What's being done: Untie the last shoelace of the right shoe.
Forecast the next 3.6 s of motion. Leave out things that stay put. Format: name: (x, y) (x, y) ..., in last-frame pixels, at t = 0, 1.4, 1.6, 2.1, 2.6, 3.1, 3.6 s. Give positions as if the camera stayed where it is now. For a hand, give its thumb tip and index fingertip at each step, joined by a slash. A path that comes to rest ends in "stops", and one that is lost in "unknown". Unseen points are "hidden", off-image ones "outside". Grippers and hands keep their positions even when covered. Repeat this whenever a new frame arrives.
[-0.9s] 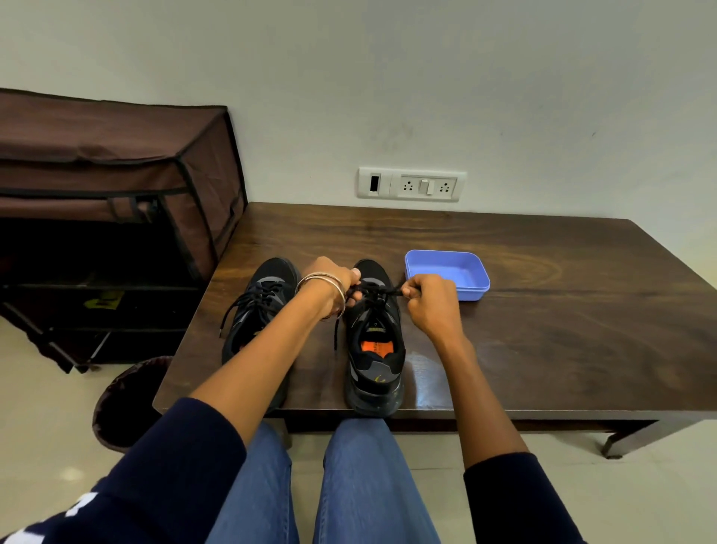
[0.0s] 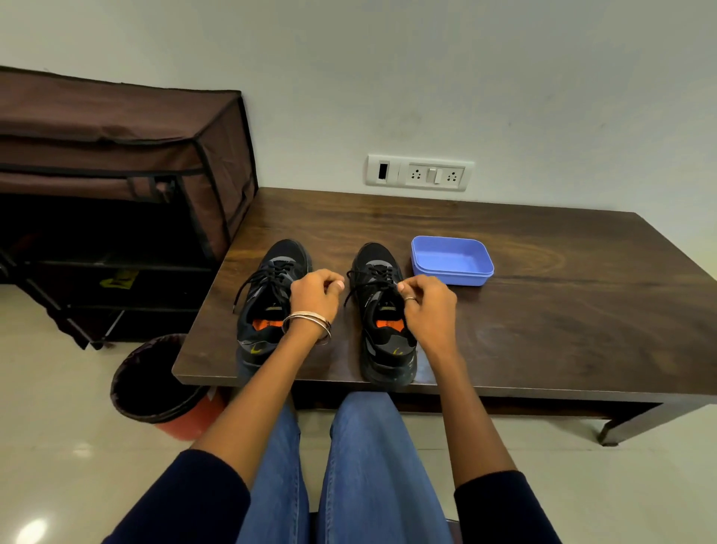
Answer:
black sneaker with orange insole: (270, 305) (294, 258) (295, 254) (295, 256) (266, 238) (51, 238) (63, 245)
black sneaker with orange insole: (382, 312) (347, 261) (348, 257) (350, 260) (327, 257) (127, 252) (119, 241)
black shoelace: (375, 285) (346, 251) (348, 251) (350, 261) (330, 252) (135, 237) (127, 228)
left hand: (337, 282)/(342, 283) (304, 328)/(298, 301) (301, 322)/(298, 295) (294, 306)/(298, 296) (257, 272)/(269, 272) outside/(29, 285) (12, 292)/(40, 278)
right hand: (402, 287)/(400, 291) (336, 315)/(339, 301) (339, 313)/(338, 299) (340, 307)/(341, 294) (313, 306)/(324, 291) (60, 306)/(103, 289) (81, 274)/(109, 254)

